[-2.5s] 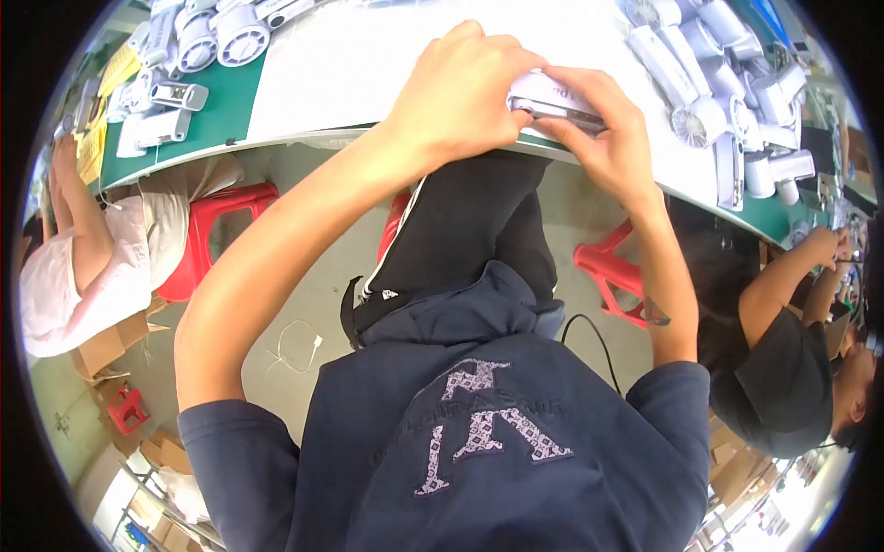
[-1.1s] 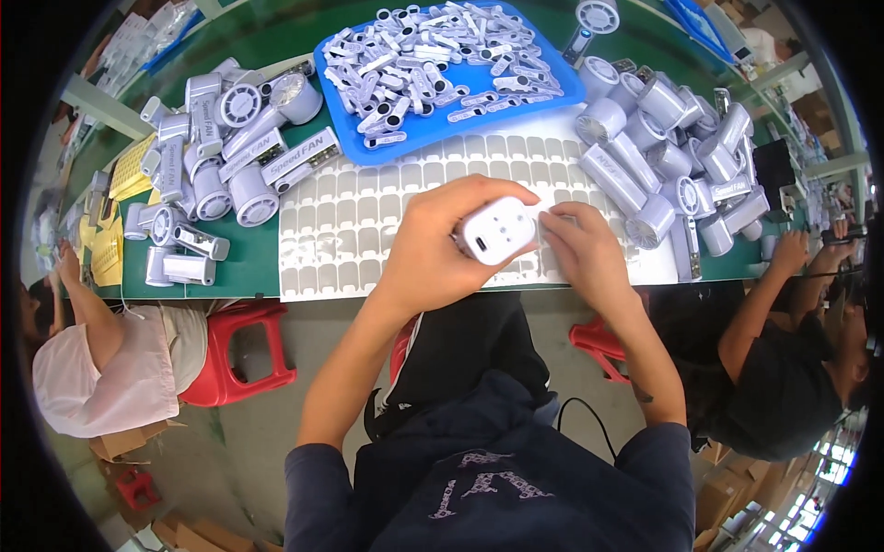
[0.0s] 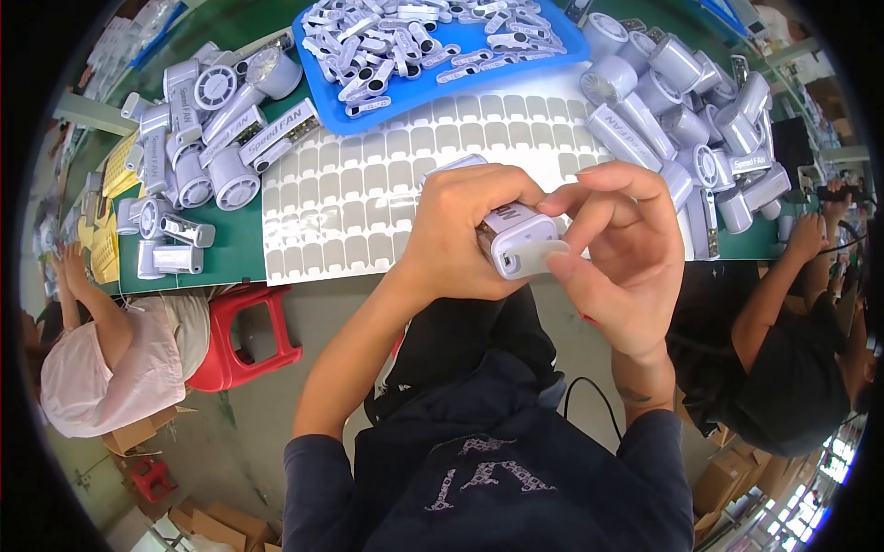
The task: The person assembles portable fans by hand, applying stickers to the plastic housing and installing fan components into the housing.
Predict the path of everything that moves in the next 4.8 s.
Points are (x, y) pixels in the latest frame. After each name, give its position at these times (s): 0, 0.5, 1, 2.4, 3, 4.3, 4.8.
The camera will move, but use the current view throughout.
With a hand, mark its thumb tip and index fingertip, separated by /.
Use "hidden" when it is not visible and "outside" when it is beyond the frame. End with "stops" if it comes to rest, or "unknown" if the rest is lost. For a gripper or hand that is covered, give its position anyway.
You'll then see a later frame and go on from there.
lavender handheld fan: (506, 228) (507, 230) (508, 229) (197, 180) (139, 196) hidden hidden
lavender handheld fan: (633, 146) (633, 146) (633, 146) (633, 146) (636, 142) (489, 199) (521, 141)
gray sticker: (541, 255) (540, 255) (541, 254) (164, 195) hidden hidden hidden
left hand: (547, 255)/(535, 219) (548, 254)/(537, 218) (549, 255)/(535, 217) (199, 144)/(180, 134) (145, 196)/(131, 183) (453, 221)/(456, 180) (479, 170)/(474, 125)
right hand: (550, 264)/(582, 166) (549, 263)/(576, 168) (550, 261)/(575, 169) (522, 223)/(518, 194) (614, 163)/(626, 123) (476, 45)/(472, 37) (503, 79)/(502, 69)

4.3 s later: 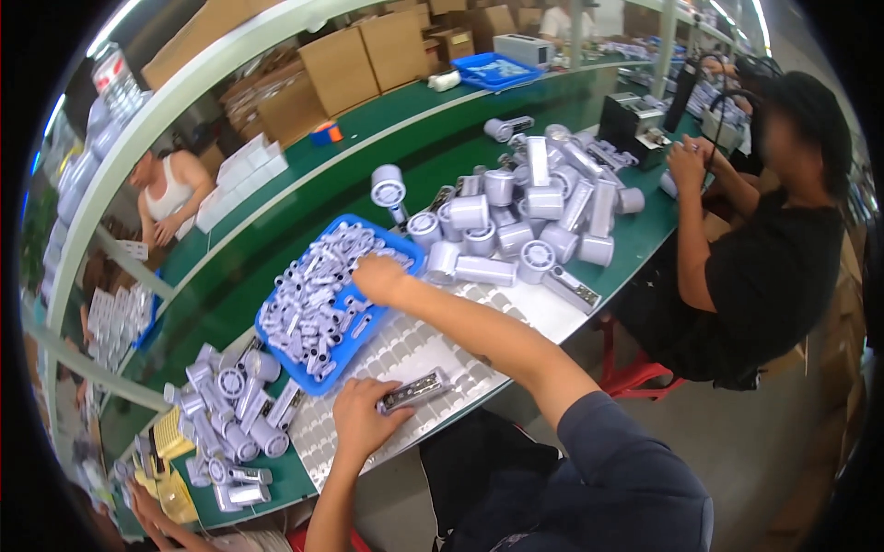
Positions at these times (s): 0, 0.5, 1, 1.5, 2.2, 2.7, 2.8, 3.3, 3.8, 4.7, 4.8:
lavender handheld fan: (406, 395) (397, 358) (391, 361) (387, 361) (398, 364) (393, 362) (396, 365) (420, 385) (418, 382) (345, 392) (355, 387)
small lavender cover panel with black circle: hidden (387, 304) (399, 345) (414, 344) (422, 351) (414, 352) (418, 353) hidden hidden hidden hidden
left hand: (410, 413)/(397, 389) (403, 377)/(385, 353) (403, 361)/(396, 335) (409, 366)/(400, 337) (417, 371)/(408, 350) (417, 369)/(405, 352) (418, 373)/(407, 355) (442, 391)/(429, 366) (439, 388)/(424, 366) (354, 380)/(343, 364) (364, 371)/(363, 362)
right hand: (369, 287)/(365, 282) (382, 318)/(379, 311) (405, 348)/(402, 337) (426, 351)/(413, 342) (434, 355)/(421, 345) (430, 349)/(421, 342) (434, 354)/(425, 345) (459, 385)/(432, 356) (455, 380)/(432, 355) (454, 372)/(446, 363) (454, 373)/(445, 365)

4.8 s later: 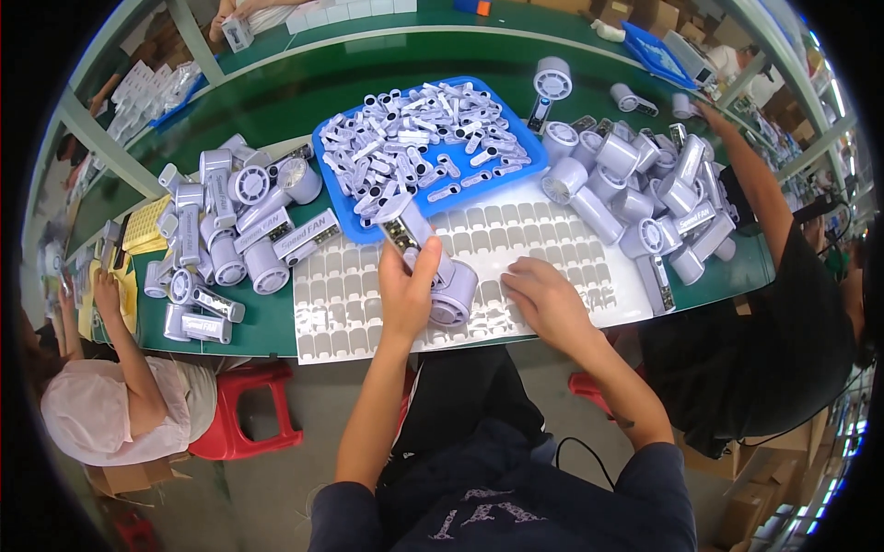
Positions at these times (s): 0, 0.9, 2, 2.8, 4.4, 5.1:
lavender handheld fan: (425, 257) (509, 304) hidden (504, 314) (170, 245) hidden
lavender handheld fan: (583, 197) (583, 197) (583, 197) (583, 197) (582, 199) (496, 274)
gray sticker: hidden (547, 287) (523, 318) (520, 319) hidden hidden
left hand: (432, 242)/(430, 231) (521, 312)/(518, 296) unknown
right hand: (513, 293)/(510, 281) (551, 288)/(554, 275) (527, 324)/(551, 261) (522, 326)/(545, 271) (590, 233)/(602, 209) (550, 292)/(537, 259)

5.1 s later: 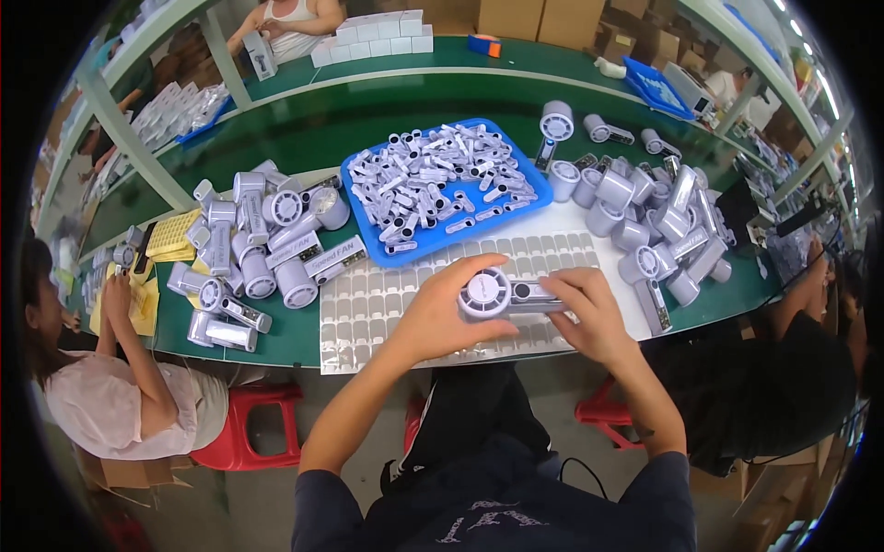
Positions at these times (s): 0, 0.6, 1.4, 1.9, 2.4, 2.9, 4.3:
lavender handheld fan: (508, 294) (446, 297) (467, 303) (498, 320) (500, 322) hidden (503, 321)
gray sticker: hidden hidden (497, 320) (524, 322) (512, 324) stops
left hand: (500, 325)/(491, 258) (466, 318)/(460, 286) (498, 310)/(490, 295) (516, 330)/(511, 309) (516, 333)/(513, 308) unknown
right hand: (555, 314)/(544, 283) (515, 315)/(508, 289) (504, 328)/(504, 315) (531, 327)/(551, 277) (517, 331)/(532, 276) stops

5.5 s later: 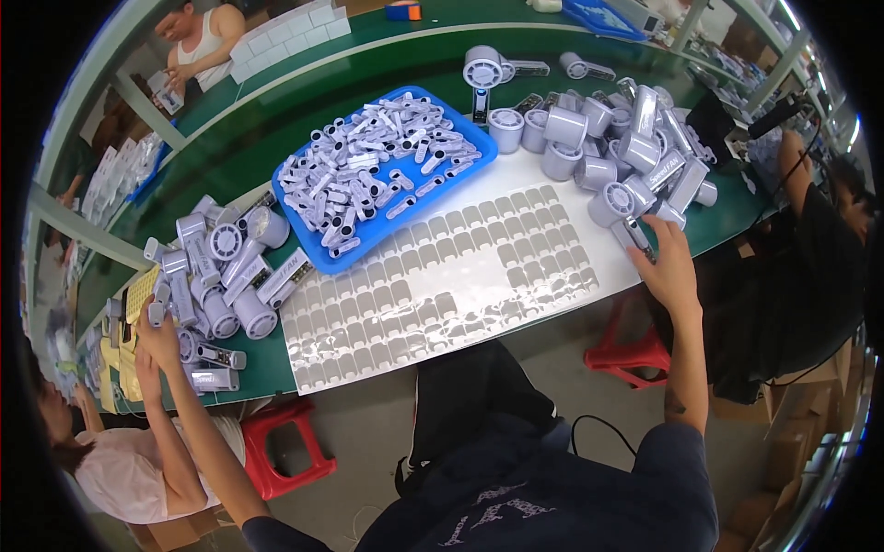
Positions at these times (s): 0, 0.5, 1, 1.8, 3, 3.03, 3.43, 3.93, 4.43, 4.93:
lavender handheld fan: (160, 301) (160, 330) hidden hidden hidden hidden hidden hidden hidden hidden
lavender handheld fan: (624, 221) (600, 225) (399, 282) (392, 289) (400, 319) stops
left hand: (163, 315)/(147, 298) (211, 314)/(192, 303) (436, 292)/(422, 252) (449, 288)/(429, 259) (466, 309)/(443, 289) stops
right hand: (635, 248)/(644, 221) (626, 236)/(643, 201) (462, 246)/(448, 208) (457, 310)/(451, 300) (447, 322)/(447, 272) (447, 322)/(447, 272) (445, 321)/(446, 275) stops

